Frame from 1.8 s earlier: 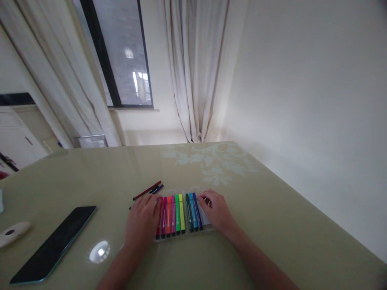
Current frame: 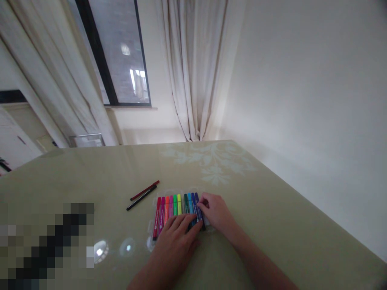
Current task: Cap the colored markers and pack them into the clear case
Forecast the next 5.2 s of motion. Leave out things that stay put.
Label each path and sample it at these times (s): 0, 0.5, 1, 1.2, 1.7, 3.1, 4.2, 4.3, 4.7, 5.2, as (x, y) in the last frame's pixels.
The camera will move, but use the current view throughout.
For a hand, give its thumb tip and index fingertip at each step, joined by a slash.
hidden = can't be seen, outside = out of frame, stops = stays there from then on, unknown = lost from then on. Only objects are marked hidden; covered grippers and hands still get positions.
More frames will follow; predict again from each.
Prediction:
black marker: (141, 198) (143, 197) (189, 202) (192, 205) (187, 208) (204, 211) stops
brown marker: (145, 190) (145, 190) (145, 190) (145, 190) (145, 190) (145, 190) (200, 195) (208, 193) (208, 207) (209, 209)
left hand: (194, 238)/(204, 224) (139, 200)/(137, 198) (181, 210)/(182, 211) (186, 214)/(187, 214) (185, 216)/(181, 214) (194, 231)/(198, 213) (188, 221)/(189, 210) (191, 228)/(198, 214) (199, 249)/(210, 231) (199, 248)/(210, 230)
right hand: (200, 204)/(199, 207) (198, 201)/(198, 203) (186, 207)/(187, 203) (187, 210)/(186, 200) (189, 206)/(185, 198) (203, 202)/(204, 205) (201, 189)/(196, 188) (206, 188)/(202, 190) (205, 202)/(202, 201) (207, 205)/(205, 203)

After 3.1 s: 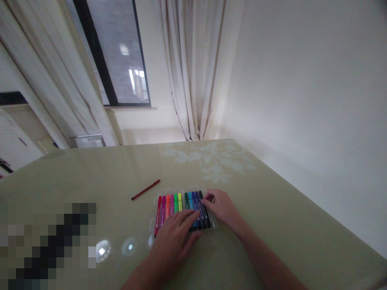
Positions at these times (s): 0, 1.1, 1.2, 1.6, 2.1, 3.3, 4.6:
brown marker: (146, 189) (201, 193) (208, 191) (209, 205) (209, 208) (209, 205) hidden
left hand: (195, 229)/(199, 212) (189, 219)/(190, 208) (192, 226)/(198, 212) (200, 246)/(211, 228) (200, 246)/(211, 227) (161, 193)/(159, 190) (181, 216)/(182, 196)
right hand: (204, 200)/(205, 203) (202, 187)/(197, 187) (206, 187)/(203, 188) (206, 200)/(203, 200) (208, 203)/(206, 202) (208, 189)/(211, 201) (190, 214)/(178, 205)

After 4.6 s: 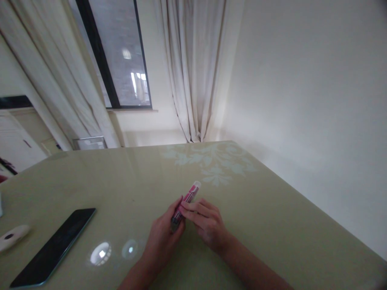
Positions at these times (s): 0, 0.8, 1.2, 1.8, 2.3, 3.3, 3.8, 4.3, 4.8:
clear plastic marker case: (185, 205) (183, 203) (184, 208) (195, 208) (198, 210) (250, 187) (250, 187) (245, 184) (184, 199)
left hand: (181, 217)/(182, 198) (178, 215)/(179, 197) (181, 217)/(184, 199) (193, 232)/(194, 202) (190, 233)/(193, 217) (184, 231)/(184, 234) (189, 233)/(181, 241) (188, 227)/(184, 233) (193, 228)/(182, 196)
right hand: (190, 216)/(178, 206) (187, 212)/(176, 202) (196, 199)/(190, 188) (205, 191)/(199, 186) (190, 203)/(190, 194) (183, 212)/(181, 214) (219, 183)/(219, 178) (237, 180)/(246, 175) (206, 189)/(206, 185)

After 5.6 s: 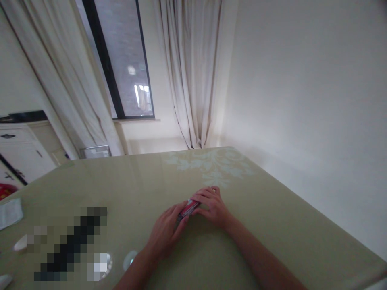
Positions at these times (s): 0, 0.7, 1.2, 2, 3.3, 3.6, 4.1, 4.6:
clear plastic marker case: (189, 209) (192, 213) (185, 210) (191, 213) (219, 216) stops
red and magenta markers: hidden hidden hidden hidden (201, 226) (202, 230) (204, 218) (190, 212)
left hand: (186, 217)/(189, 205) (191, 223)/(191, 211) (172, 201)/(176, 208) (183, 210)/(185, 208) (205, 252)/(204, 224) (203, 255)/(203, 221) (197, 243)/(196, 210) (188, 217)/(191, 206)
right hand: (191, 212)/(190, 200) (196, 197)/(197, 206) (198, 196)/(196, 191) (200, 192)/(196, 189) (198, 203)/(192, 206) (192, 205)/(195, 210) (197, 197)/(202, 205) (190, 199)/(190, 207)

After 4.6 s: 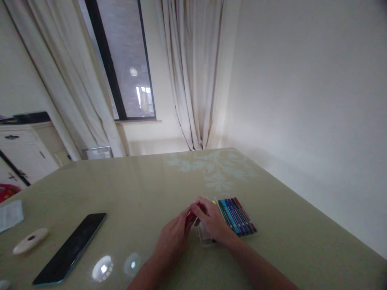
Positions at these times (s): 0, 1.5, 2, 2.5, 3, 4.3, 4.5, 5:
red and magenta markers: (192, 216) (160, 213) stops
orange and pink markers: (212, 234) (212, 234) (213, 224) (208, 212) (156, 198) (148, 215) stops
green and yellow markers: (214, 203) (214, 203) (214, 203) (214, 203) (214, 203) (198, 215) (183, 206) (168, 201)
left hand: (190, 221)/(193, 208) (204, 250)/(205, 233) (203, 249)/(204, 233) (201, 238)/(202, 220) (154, 207)/(156, 205) (196, 231)/(196, 210) (177, 216)/(181, 204) (159, 213)/(165, 199)
right hand: (192, 202)/(192, 210) (202, 202)/(203, 204) (209, 197)/(211, 201) (212, 185)/(214, 197) (213, 186)/(211, 197) (196, 198)/(198, 209) (204, 191)/(201, 200) (210, 195)/(213, 202)

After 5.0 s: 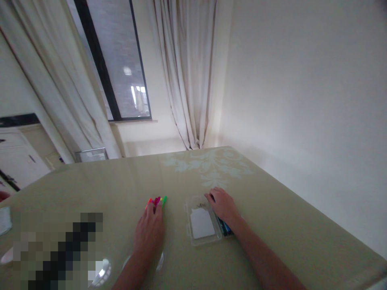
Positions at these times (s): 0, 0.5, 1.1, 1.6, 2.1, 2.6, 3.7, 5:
purple marker: (230, 215) (230, 215) (230, 215) (230, 215) (230, 215) (228, 215) hidden (171, 215)
black marker: hidden hidden hidden hidden hidden (233, 217) (170, 205) (173, 212)
green and yellow markers: (163, 202) (160, 211) stops
dark green and light blue markers: (225, 227) (225, 224) (205, 216) (162, 200) (162, 217) stops
left hand: (155, 214)/(161, 200) (199, 246)/(204, 229) (198, 241)/(196, 211) (156, 212)/(163, 198) (201, 252)/(203, 228) (196, 243)/(201, 223) (163, 216)/(169, 201) (196, 240)/(198, 221)
right hand: (207, 193)/(209, 200) (205, 192)/(210, 199) (210, 183)/(214, 199) (217, 186)/(222, 197) (213, 191)/(219, 199) (215, 186)/(222, 199) (216, 180)/(214, 191) (214, 197)/(214, 196)

